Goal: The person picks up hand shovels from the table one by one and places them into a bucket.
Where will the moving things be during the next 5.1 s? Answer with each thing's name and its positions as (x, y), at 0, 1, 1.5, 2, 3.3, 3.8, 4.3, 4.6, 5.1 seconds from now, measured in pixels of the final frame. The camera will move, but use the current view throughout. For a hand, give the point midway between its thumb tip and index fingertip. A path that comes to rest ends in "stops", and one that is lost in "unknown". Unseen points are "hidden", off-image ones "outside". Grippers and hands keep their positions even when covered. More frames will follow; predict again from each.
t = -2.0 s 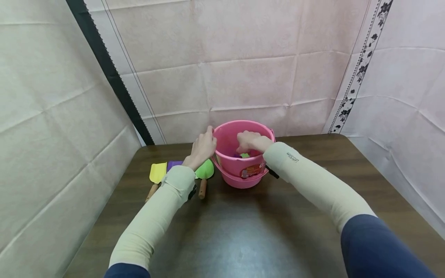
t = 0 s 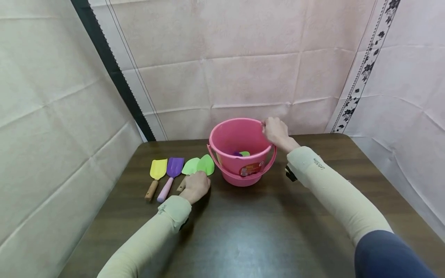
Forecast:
bright green pointed shovel with wooden handle: (204, 172) (191, 151) (187, 146) (186, 138) (214, 128) (223, 132) (229, 137) (234, 138) (237, 142)
left hand: (204, 183) (191, 162) (185, 156) (184, 148) (204, 138) (215, 140) (224, 144) (228, 145) (231, 146)

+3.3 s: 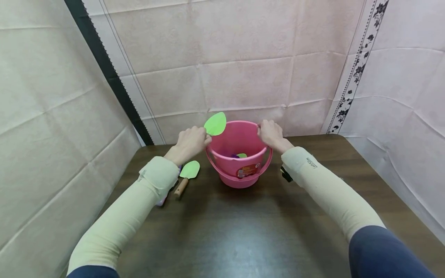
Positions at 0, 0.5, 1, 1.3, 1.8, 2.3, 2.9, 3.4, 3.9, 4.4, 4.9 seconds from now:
bright green pointed shovel with wooden handle: (210, 130) (219, 134) (225, 139) (230, 140) (233, 143) (233, 146) (234, 149) (233, 153) stops
left hand: (201, 140) (211, 142) (220, 146) (224, 147) (228, 148) (228, 150) (229, 152) (230, 153) (226, 142) (186, 149) (187, 183)

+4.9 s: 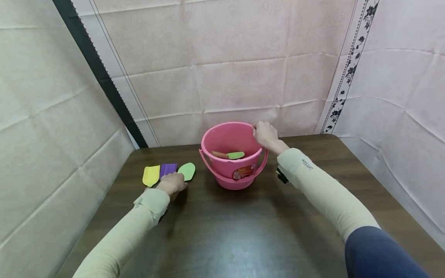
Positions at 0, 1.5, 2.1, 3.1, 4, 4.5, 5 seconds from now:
pale green shovel with wooden handle: (184, 178) (177, 151) (177, 138) (204, 135) (226, 143) (231, 148) (233, 149)
left hand: (182, 186) (172, 158) (172, 145) (197, 141) (221, 149) (226, 152) (229, 152)

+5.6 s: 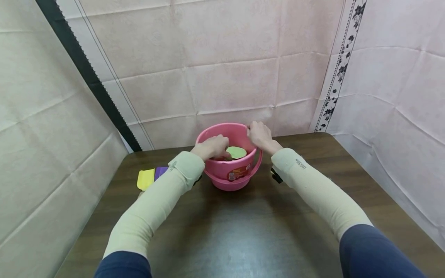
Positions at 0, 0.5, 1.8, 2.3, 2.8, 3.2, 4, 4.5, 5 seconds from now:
purple square shovel with pink handle: (159, 175) (159, 175) (161, 184) (161, 183) (167, 174) (170, 159) (175, 141) (190, 137) (206, 139)
left hand: (227, 156) (229, 157) (159, 188) (161, 194) (165, 182) (166, 168) (170, 149) (183, 144) (195, 144)

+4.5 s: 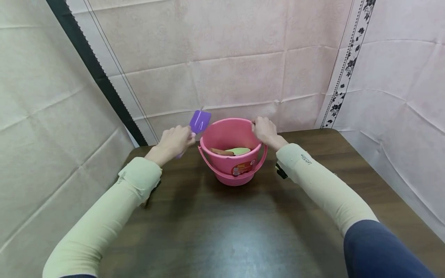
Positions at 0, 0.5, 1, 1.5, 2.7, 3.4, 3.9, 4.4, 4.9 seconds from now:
purple square shovel with pink handle: (195, 132) (210, 135) (222, 139) (229, 142) (234, 146) (233, 150) stops
left hand: (187, 140) (200, 139) (214, 143) (222, 144) (229, 149) (225, 147) (194, 129) (156, 153) (150, 180)

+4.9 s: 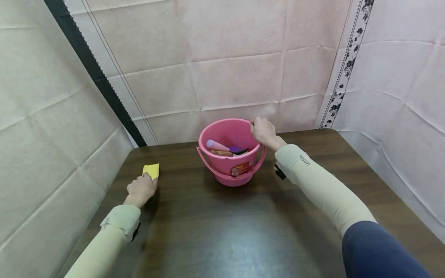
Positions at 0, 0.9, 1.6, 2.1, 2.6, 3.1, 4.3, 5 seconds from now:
yellow square shovel with wooden handle: (149, 178) (149, 180) (151, 168) (152, 160) (154, 154) (154, 149) (165, 138) (174, 136)
left hand: (149, 180) (149, 187) (150, 176) (152, 168) (153, 162) (154, 157) (163, 147) (172, 143)

